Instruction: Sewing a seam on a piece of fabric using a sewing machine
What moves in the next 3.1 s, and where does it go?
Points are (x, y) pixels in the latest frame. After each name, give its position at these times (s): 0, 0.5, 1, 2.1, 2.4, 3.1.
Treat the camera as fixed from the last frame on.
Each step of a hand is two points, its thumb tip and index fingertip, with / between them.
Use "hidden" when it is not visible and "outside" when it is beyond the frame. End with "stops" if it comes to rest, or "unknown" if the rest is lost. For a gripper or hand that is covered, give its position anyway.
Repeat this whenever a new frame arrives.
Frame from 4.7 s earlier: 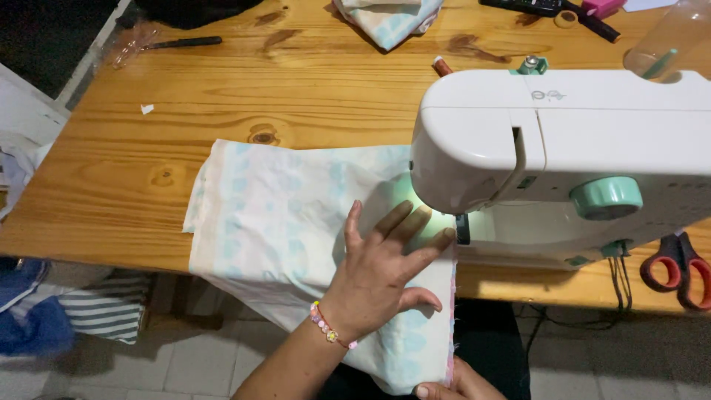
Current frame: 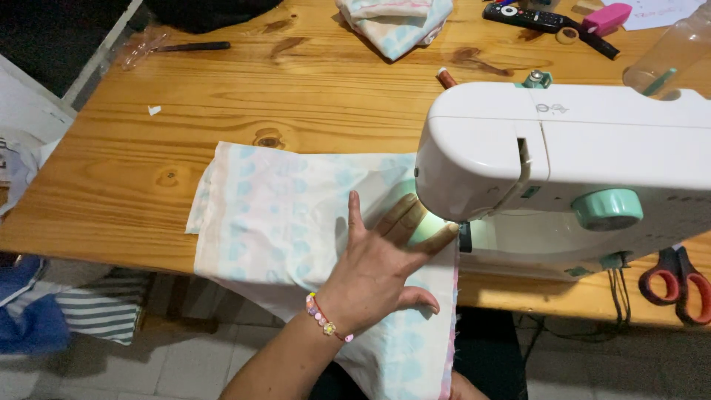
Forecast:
left hand: (439, 314)/(457, 230) (436, 315)/(460, 228) (434, 312)/(456, 224) (237, 172)/(234, 158) (404, 278)/(401, 228) (444, 313)/(450, 239)

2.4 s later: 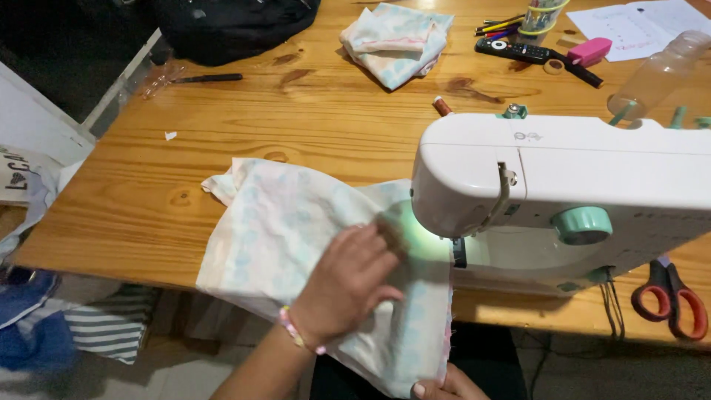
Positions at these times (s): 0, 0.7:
left hand: (401, 291)/(398, 244) (439, 325)/(444, 254)
right hand: (419, 387)/(411, 369) (416, 385)/(398, 376)

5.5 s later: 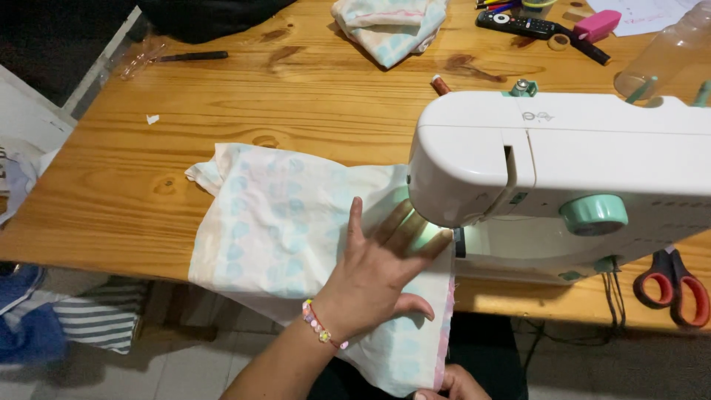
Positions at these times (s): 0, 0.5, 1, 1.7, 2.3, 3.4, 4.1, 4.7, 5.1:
pastel tie-dye fabric with pink edge: (329, 250) (329, 251) (328, 250) (329, 250) (329, 250) (330, 251) (330, 251) (340, 248) (458, 242)
left hand: (433, 322)/(449, 240) (437, 326)/(451, 242) (435, 320)/(451, 237) (437, 331)/(446, 246) (436, 324)/(448, 241) (437, 328)/(446, 248) (434, 324)/(451, 241) (271, 248)/(263, 216) (321, 216)/(321, 226)

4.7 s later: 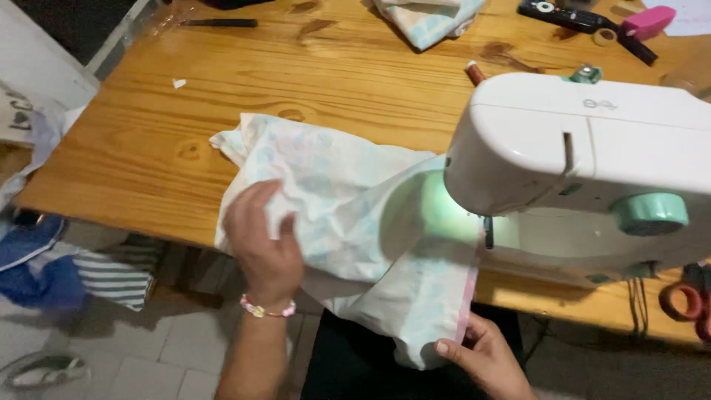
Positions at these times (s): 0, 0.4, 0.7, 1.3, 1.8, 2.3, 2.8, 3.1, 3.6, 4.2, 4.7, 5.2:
pastel tie-dye fabric with pink edge: (355, 228) (475, 232) (459, 225) (347, 210) (346, 222) stops
left hand: (296, 219)/(288, 187) (339, 195)/(338, 205) (332, 192)/(327, 210) (224, 162)/(217, 162) (469, 308)/(475, 231) (471, 303)/(484, 234) (463, 300)/(483, 228) (464, 298)/(482, 225) (470, 312)/(476, 236) (471, 316)/(480, 234) (470, 308)/(483, 232) (468, 303)/(485, 225)
right hand: (438, 343)/(434, 325) (513, 359)/(519, 358) (513, 353)/(507, 351) (430, 333)/(451, 351) (417, 380)/(398, 357) (419, 386)/(401, 372) (419, 388)/(397, 365) (417, 389)/(397, 361) (417, 388)/(399, 377) stops

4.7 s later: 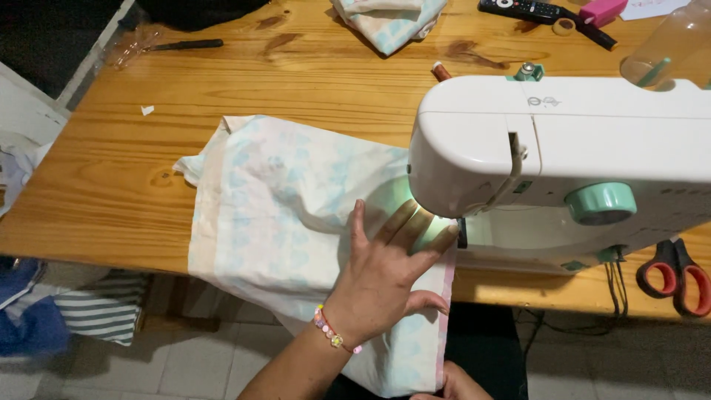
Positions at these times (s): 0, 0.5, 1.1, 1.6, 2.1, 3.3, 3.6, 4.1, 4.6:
right hand: (408, 399)/(392, 384) (409, 395)/(394, 381) (407, 396)/(396, 383) (408, 397)/(397, 386) (409, 395)/(417, 397) (414, 384)/(423, 389) (412, 387)/(419, 389) (411, 390)/(403, 382) (412, 390)/(406, 380)

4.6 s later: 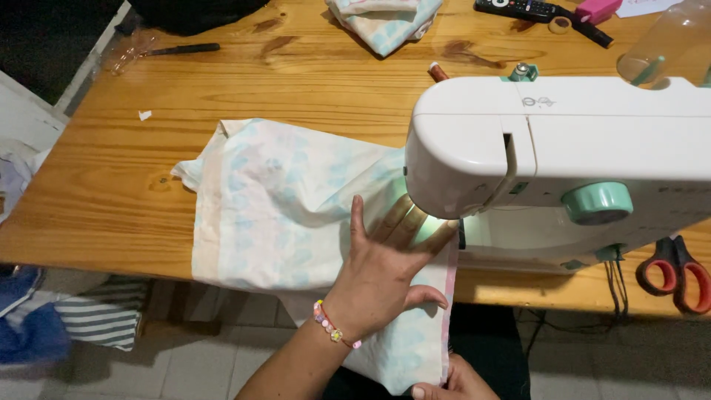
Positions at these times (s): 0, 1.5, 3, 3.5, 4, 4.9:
left hand: (451, 306)/(456, 225) (444, 310)/(452, 228) (441, 306)/(450, 226) (443, 305)/(447, 228) (443, 330)/(447, 245) (438, 316)/(448, 235)

